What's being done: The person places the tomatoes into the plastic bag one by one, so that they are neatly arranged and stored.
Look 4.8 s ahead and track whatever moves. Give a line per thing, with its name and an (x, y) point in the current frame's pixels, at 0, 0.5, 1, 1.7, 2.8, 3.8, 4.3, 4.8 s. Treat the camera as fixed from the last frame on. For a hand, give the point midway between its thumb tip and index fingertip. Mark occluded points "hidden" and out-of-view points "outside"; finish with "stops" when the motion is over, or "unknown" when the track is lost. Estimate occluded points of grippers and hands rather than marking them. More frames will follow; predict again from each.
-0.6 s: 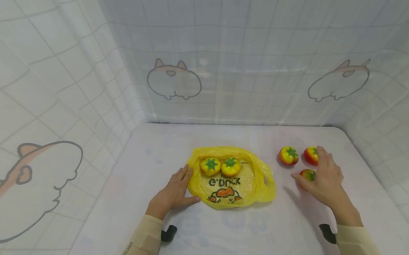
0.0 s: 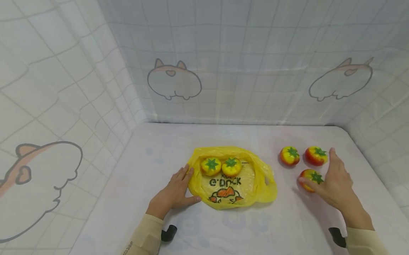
red and yellow tomato: (311, 180) (311, 180) (311, 180) (311, 182) (312, 178) (315, 174) (310, 171) (310, 169)
right hand: (313, 166) (316, 171) (313, 174) (307, 178) (307, 178) (308, 171) (304, 169) (302, 166)

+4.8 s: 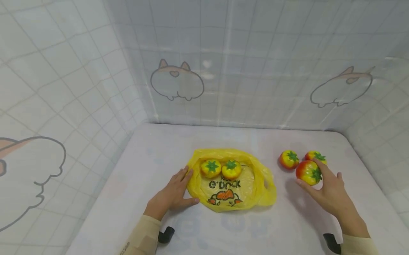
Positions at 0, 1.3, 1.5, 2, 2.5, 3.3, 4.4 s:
red and yellow tomato: (309, 173) (293, 166) (290, 165) (281, 166) (272, 166) (262, 169) (251, 171)
right hand: (301, 170) (286, 164) (283, 164) (273, 165) (264, 166) (254, 169) (243, 171)

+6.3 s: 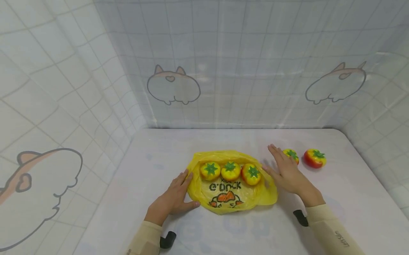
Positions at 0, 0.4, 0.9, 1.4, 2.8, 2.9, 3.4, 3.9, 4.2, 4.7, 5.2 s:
red and yellow tomato: (290, 157) (290, 157) (290, 157) (290, 157) (289, 159) (288, 159) (287, 159) (287, 160) (287, 159) (281, 158) (275, 157)
right hand: (262, 158) (267, 155) (273, 152) (280, 150) (283, 154) (282, 154) (281, 156) (280, 158) (279, 157) (272, 155) (267, 156)

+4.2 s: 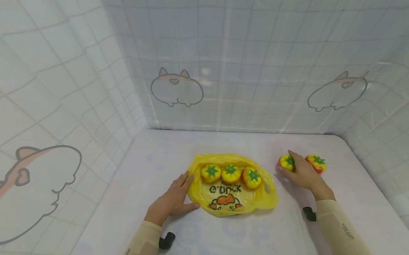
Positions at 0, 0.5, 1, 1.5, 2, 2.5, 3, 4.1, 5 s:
red and yellow tomato: (287, 163) (281, 161) (275, 161) (271, 160) (262, 161) (254, 165) (244, 170) (222, 186) (220, 191)
right hand: (280, 161) (273, 159) (268, 159) (264, 158) (253, 159) (244, 163) (234, 170) (211, 187) (209, 193)

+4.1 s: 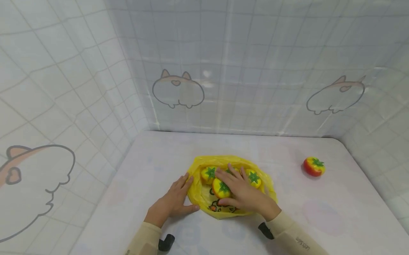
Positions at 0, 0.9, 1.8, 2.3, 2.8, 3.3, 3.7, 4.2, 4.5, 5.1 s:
right hand: (211, 188) (209, 194) (219, 183) (235, 173) (250, 167) (270, 161) (285, 157) (297, 156) (303, 155) (306, 158)

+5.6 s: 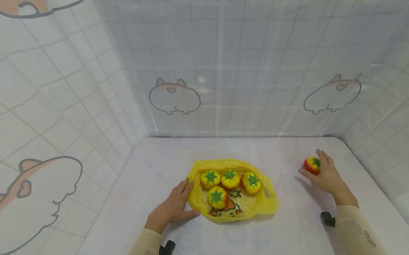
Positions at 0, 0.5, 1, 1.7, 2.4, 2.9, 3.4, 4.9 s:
red and yellow tomato: (313, 166) (313, 165) (311, 165) (300, 164) (284, 163) (274, 166) (257, 176) (240, 200)
right hand: (306, 160) (309, 164) (307, 165) (294, 163) (278, 163) (267, 164) (249, 176) (235, 200)

